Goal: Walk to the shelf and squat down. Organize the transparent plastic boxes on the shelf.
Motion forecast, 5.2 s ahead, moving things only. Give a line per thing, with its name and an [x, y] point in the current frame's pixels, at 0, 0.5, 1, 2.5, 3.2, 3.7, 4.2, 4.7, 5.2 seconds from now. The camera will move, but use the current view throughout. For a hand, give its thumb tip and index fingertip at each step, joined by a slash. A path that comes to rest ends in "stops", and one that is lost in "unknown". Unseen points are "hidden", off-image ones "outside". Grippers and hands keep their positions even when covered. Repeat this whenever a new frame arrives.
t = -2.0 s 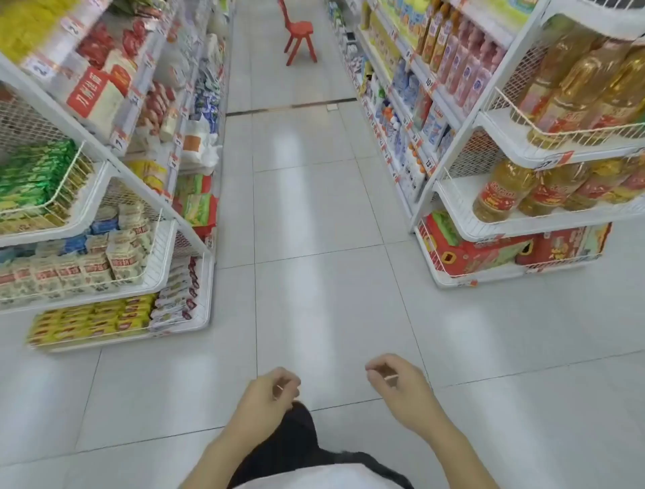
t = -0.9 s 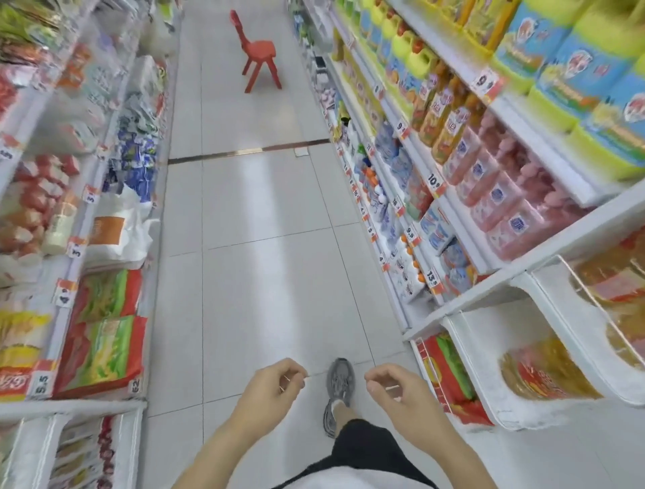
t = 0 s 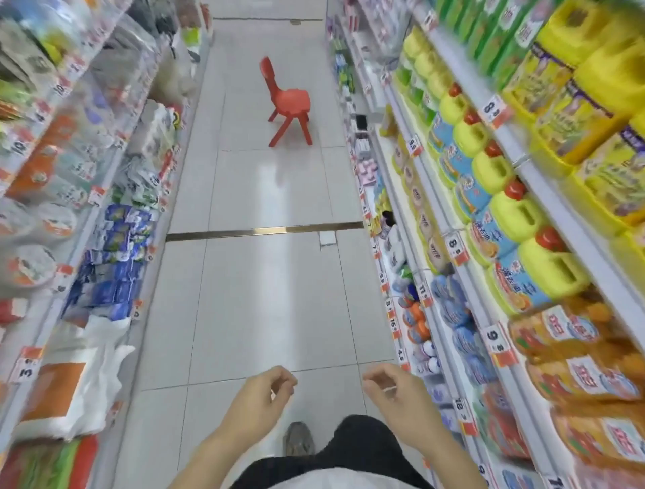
left hand: [290, 384]/[297, 391] [310, 183]/[314, 185] [294, 92]/[297, 93] outside [346, 16]/[345, 16] [352, 52]/[352, 51] [358, 45]/[359, 46] [367, 52]/[375, 45] [362, 53]/[364, 46]
right hand: [366, 384]/[362, 383] [354, 181]/[350, 181] [324, 85]/[322, 86] outside [346, 24]/[346, 22] [351, 61]/[352, 59] [353, 53]/[355, 51] [370, 52]/[380, 45] [372, 55]/[383, 51]

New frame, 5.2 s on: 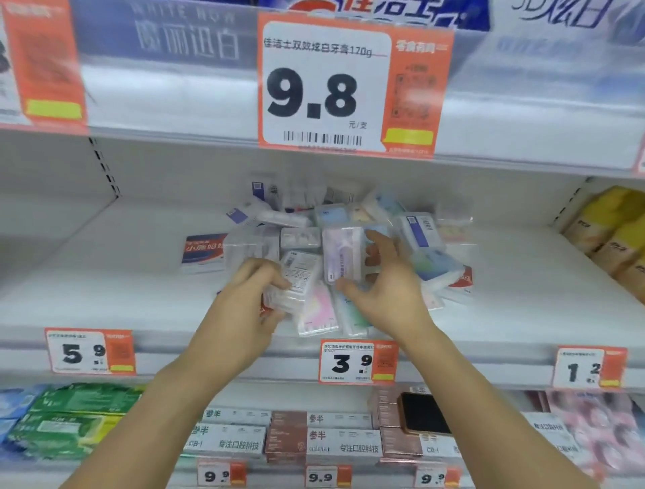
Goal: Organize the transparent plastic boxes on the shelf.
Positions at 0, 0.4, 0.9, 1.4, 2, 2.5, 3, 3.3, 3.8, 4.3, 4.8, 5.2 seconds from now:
clear multipack with purple label: [343, 254] [344, 251] [355, 246] [339, 224] [235, 265] [133, 292] [108, 284] [112, 281] [81, 282] [12, 289] stops
small clear box with pink and barcode labels: [294, 280] [289, 280] [276, 268] [308, 280] [337, 283] stops
clear multipack of floss picks: [252, 246] [252, 246] [252, 246] [252, 246] [252, 246] [252, 246] [243, 244] [251, 233] [151, 261] [124, 268] [99, 275] [99, 275]
floss box with red and blue label: [249, 302] [249, 302] [249, 302] [249, 302] [249, 302] [249, 302] [249, 302] [249, 302] [249, 302] [240, 291] [263, 275] [309, 248]
left hand: [287, 316]/[287, 291] [296, 307]/[279, 283] [246, 264]/[251, 269] [302, 297]/[299, 279] [227, 271]/[192, 231] [104, 302]/[135, 265] [102, 286]/[103, 256] [92, 289]/[100, 259] [65, 290]/[64, 265] [106, 269]/[117, 258] [209, 266]/[189, 240] [223, 260]/[183, 225]
right hand: [337, 279]/[367, 232] [334, 275]/[359, 212] [387, 233]/[390, 226] [341, 267]/[369, 242] [227, 311]/[257, 248] [230, 261]/[236, 257] [210, 260]/[244, 226] [249, 206]/[242, 218] [99, 253]/[128, 228] [205, 291]/[212, 276] [243, 301]/[232, 257] [276, 272]/[308, 217]

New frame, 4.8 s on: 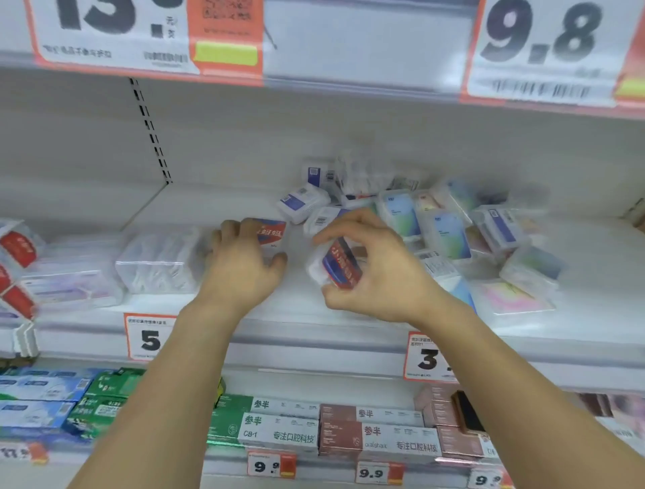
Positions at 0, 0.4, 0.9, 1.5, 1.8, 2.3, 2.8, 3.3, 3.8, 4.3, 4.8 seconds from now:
small clear box with pink and barcode labels: [439, 269] [439, 269] [439, 269] [439, 269] [439, 269] [439, 269] [438, 267] [421, 256] [418, 257] [364, 249] [364, 249]
floss box with red and blue label: [266, 234] [267, 233] [341, 209] [570, 279] [619, 313] [630, 305] [640, 315] stops
floss box with red and blue label: [338, 264] [390, 236] [461, 243] outside outside outside stops
clear box with blue-green label: [532, 270] [532, 270] [532, 270] [532, 270] [532, 270] [532, 270] [536, 264] [489, 264] [518, 259] stops
floss box with red and blue label: [324, 221] [324, 221] [324, 221] [324, 221] [324, 221] [324, 221] [324, 221] [324, 221] [328, 218] [331, 214] [396, 233]
left hand: [279, 253]/[256, 226] [288, 248]/[246, 210] [377, 229]/[345, 198] outside/[620, 248] outside outside [458, 275]/[424, 248] [442, 209]/[433, 217] [394, 220]/[398, 228] [353, 213]/[336, 203] [395, 197]/[400, 234]
right hand: [328, 290]/[316, 243] [374, 259]/[405, 201] [447, 249]/[498, 204] outside outside outside [524, 256]/[529, 262] [495, 247]/[501, 240] [413, 276]/[415, 227] [429, 256]/[435, 218] [434, 239]/[451, 204]

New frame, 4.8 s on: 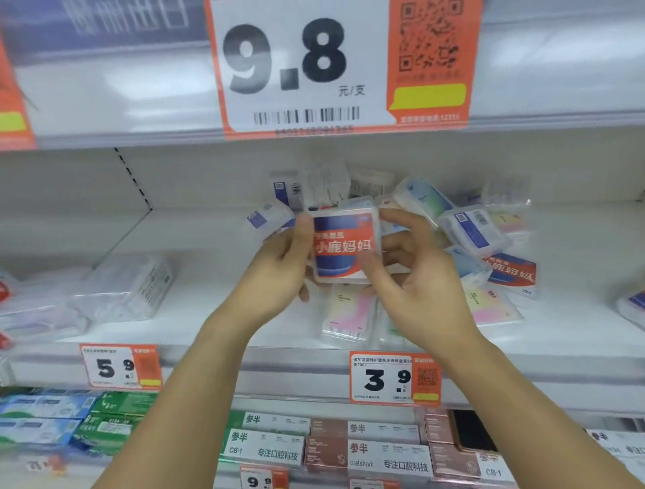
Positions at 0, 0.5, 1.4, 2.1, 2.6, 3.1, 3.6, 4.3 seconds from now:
clear box with blue-green label: [469, 265] [469, 265] [469, 265] [469, 265] [449, 273] [452, 286] stops
floss box with red and blue label: [344, 245] [386, 229] [496, 233] outside stops
floss box with red and blue label: [267, 218] [271, 219] [436, 242] [620, 289] stops
floss box with red and blue label: [474, 231] [474, 231] [474, 231] [474, 231] [480, 232] [497, 220] [444, 238] [626, 250]
floss box with red and blue label: [511, 273] [511, 273] [511, 273] [511, 273] [511, 273] [511, 273] [508, 265] outside
left hand: [313, 214]/[335, 249] [270, 232]/[266, 215] [402, 213]/[412, 235] [605, 266]/[610, 271] [449, 292]/[430, 254] [466, 269]/[428, 202] [445, 246]/[437, 235] outside/[629, 254]
right hand: [363, 253]/[380, 214] [402, 234]/[433, 203] [565, 225]/[586, 225] outside [479, 241]/[486, 215] [555, 195]/[493, 241] [501, 287]/[501, 228] outside

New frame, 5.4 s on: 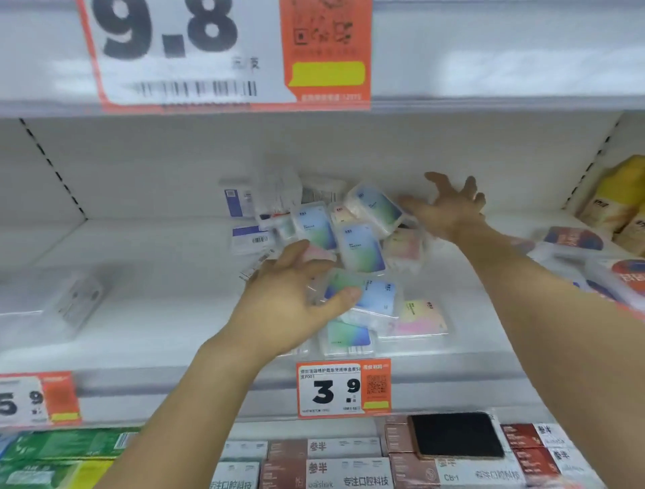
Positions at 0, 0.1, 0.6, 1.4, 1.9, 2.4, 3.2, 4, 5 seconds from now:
clear multipack with purple label: [427, 204] [425, 204] [439, 204] [284, 226] [159, 249] [83, 249] [57, 270] [390, 263] [104, 241]
clear multipack of floss picks: [276, 194] [276, 194] [276, 194] [271, 197] [268, 200] [253, 201] hidden [227, 232] [227, 232]
floss box with red and blue label: [252, 238] [252, 238] [252, 238] [252, 238] [252, 238] [252, 238] [242, 221] [543, 230] hidden
left hand: [358, 292]/[342, 264] [354, 291]/[339, 263] [359, 288]/[334, 264] [246, 221]/[273, 233] [157, 240]/[180, 254] [111, 238]/[135, 249] [103, 255]/[121, 261] [376, 278]/[376, 224] [99, 267]/[97, 248]
right hand: [401, 198]/[425, 175] [403, 197]/[423, 180] [436, 205]/[462, 183] [351, 223]/[350, 204] [241, 251]/[256, 197] [242, 224]/[242, 201] [235, 194]/[238, 201] [549, 248]/[568, 222] [161, 241]/[220, 198]

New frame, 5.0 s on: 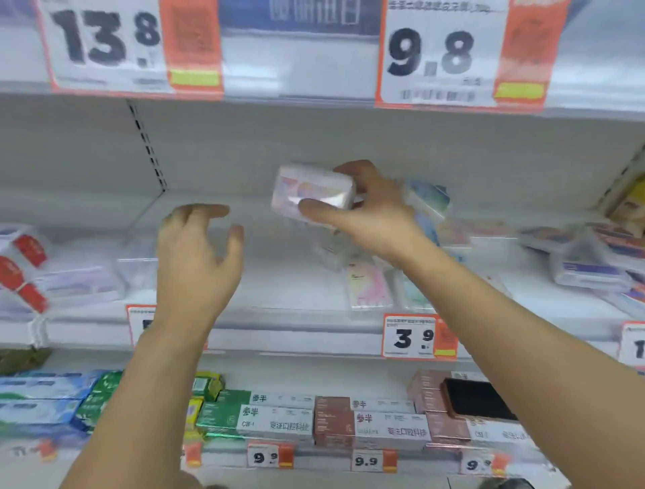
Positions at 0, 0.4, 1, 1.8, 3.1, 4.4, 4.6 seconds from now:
clear multipack with purple label: [313, 194] [142, 215] [156, 219] stops
clear multipack of floss picks: [299, 207] [299, 207] [297, 208] [250, 213] [207, 219] stops
floss box with red and blue label: [300, 177] [300, 177] [300, 177] hidden [300, 199] [289, 227] [390, 242]
floss box with red and blue label: [332, 190] [332, 190] [332, 190] [332, 190] hidden [353, 192] [429, 239]
left hand: [238, 223]/[226, 209] [170, 273]/[160, 242] [259, 245]/[255, 226] [200, 221]/[193, 208] [267, 224]/[244, 191] [278, 220]/[267, 207] [390, 228]/[385, 216]
right hand: [300, 203]/[331, 174] [177, 214]/[207, 197] [305, 197]/[310, 180] [231, 202]/[254, 193] [298, 199]/[300, 175] [363, 186]/[363, 191] [447, 210]/[427, 230]

